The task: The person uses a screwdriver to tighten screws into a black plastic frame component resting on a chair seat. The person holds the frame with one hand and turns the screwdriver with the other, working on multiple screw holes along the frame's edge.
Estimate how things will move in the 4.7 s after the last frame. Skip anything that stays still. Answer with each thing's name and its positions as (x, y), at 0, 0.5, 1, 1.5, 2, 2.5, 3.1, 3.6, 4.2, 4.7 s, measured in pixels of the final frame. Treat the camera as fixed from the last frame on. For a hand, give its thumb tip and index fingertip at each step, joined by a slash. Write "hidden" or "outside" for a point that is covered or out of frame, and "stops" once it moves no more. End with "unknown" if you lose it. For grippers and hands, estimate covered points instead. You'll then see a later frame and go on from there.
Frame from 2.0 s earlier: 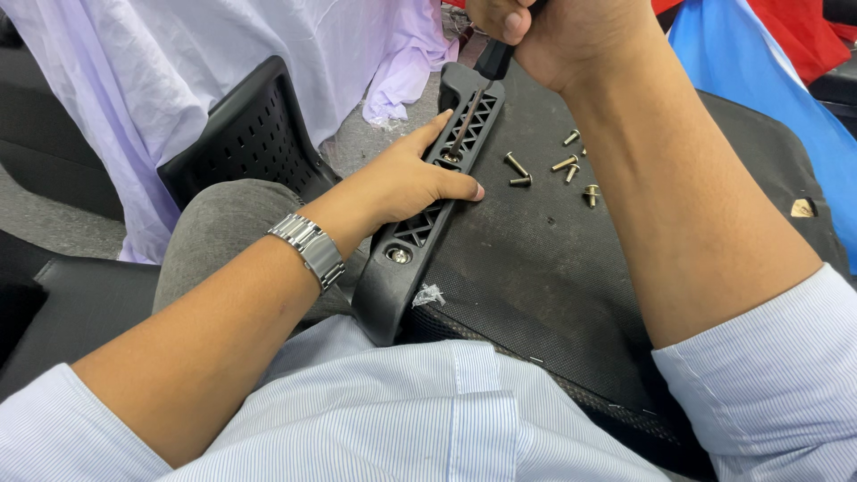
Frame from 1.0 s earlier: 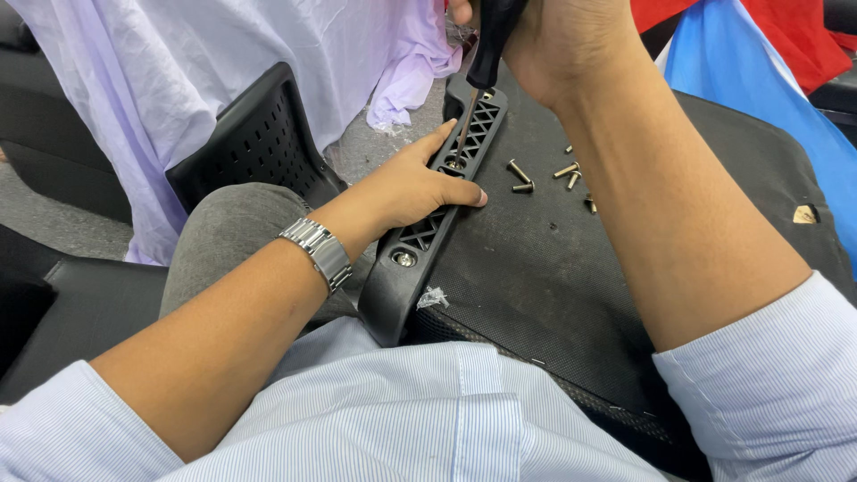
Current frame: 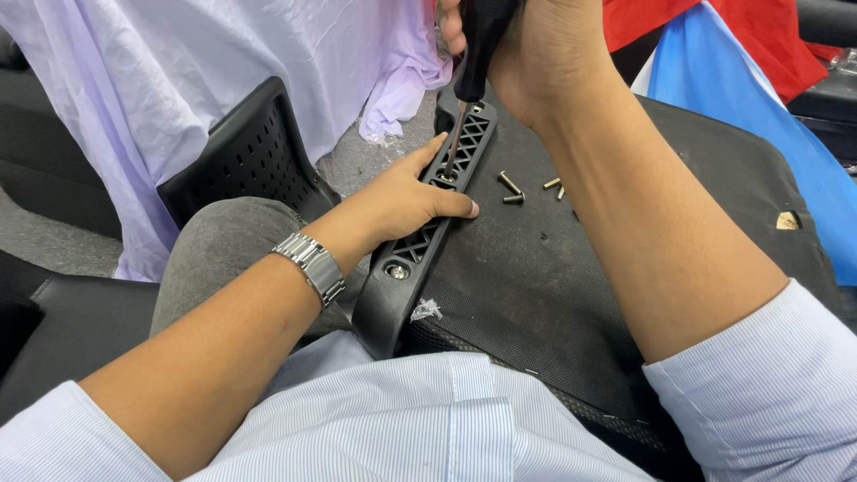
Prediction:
black-handled screwdriver: (474, 70) (474, 56) (483, 57) (483, 48) (484, 48) (486, 53) (474, 47) (473, 54) (470, 54) (481, 55)

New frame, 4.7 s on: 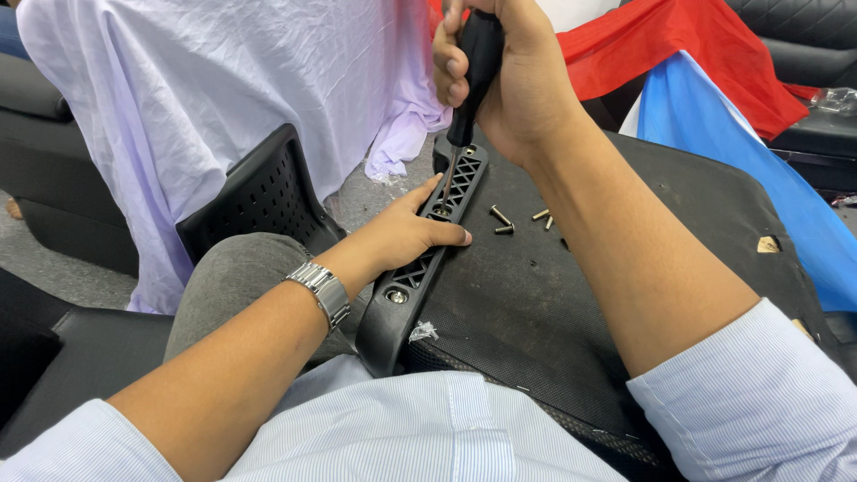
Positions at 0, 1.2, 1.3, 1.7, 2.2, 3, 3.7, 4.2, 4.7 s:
right hand: outside/(460, 33) outside/(455, 42) outside/(459, 40) outside/(455, 41) outside/(451, 47) outside/(459, 39) outside/(460, 29) (481, 0)/(460, 23) outside/(449, 31)

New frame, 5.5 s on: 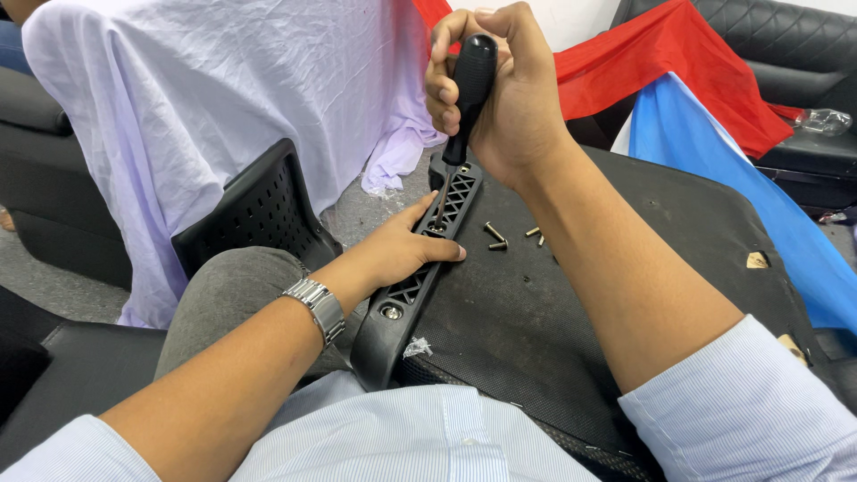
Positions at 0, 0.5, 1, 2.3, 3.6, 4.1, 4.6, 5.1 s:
right hand: (482, 18)/(450, 62) (472, 30)/(467, 56) (485, 14)/(447, 63) (476, 27)/(451, 64) (474, 24)/(459, 57) (487, 9)/(442, 62) (478, 20)/(459, 70) (485, 22)/(443, 60)

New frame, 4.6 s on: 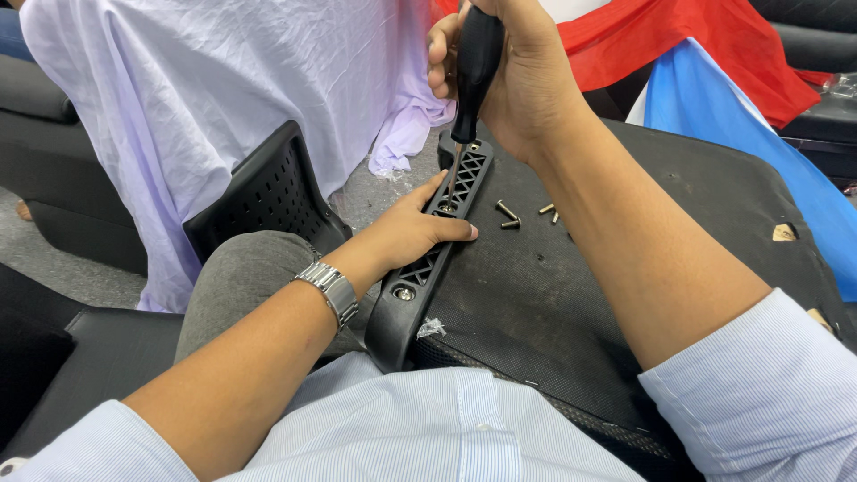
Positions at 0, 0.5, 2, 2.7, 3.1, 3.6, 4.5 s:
right hand: outside/(468, 39) outside/(451, 28) outside/(448, 40) outside/(436, 25) outside/(451, 26) outside/(439, 32) outside/(463, 24)

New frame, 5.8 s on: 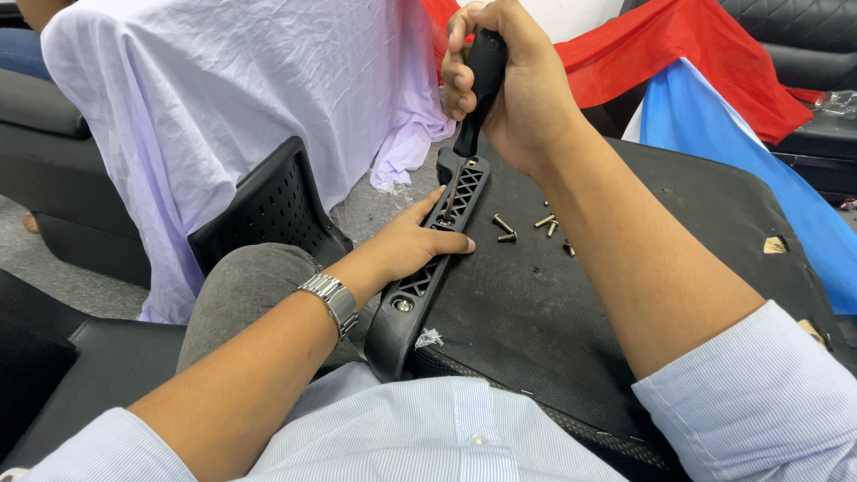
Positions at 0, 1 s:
right hand: (482, 11)/(462, 51) outside/(444, 47)

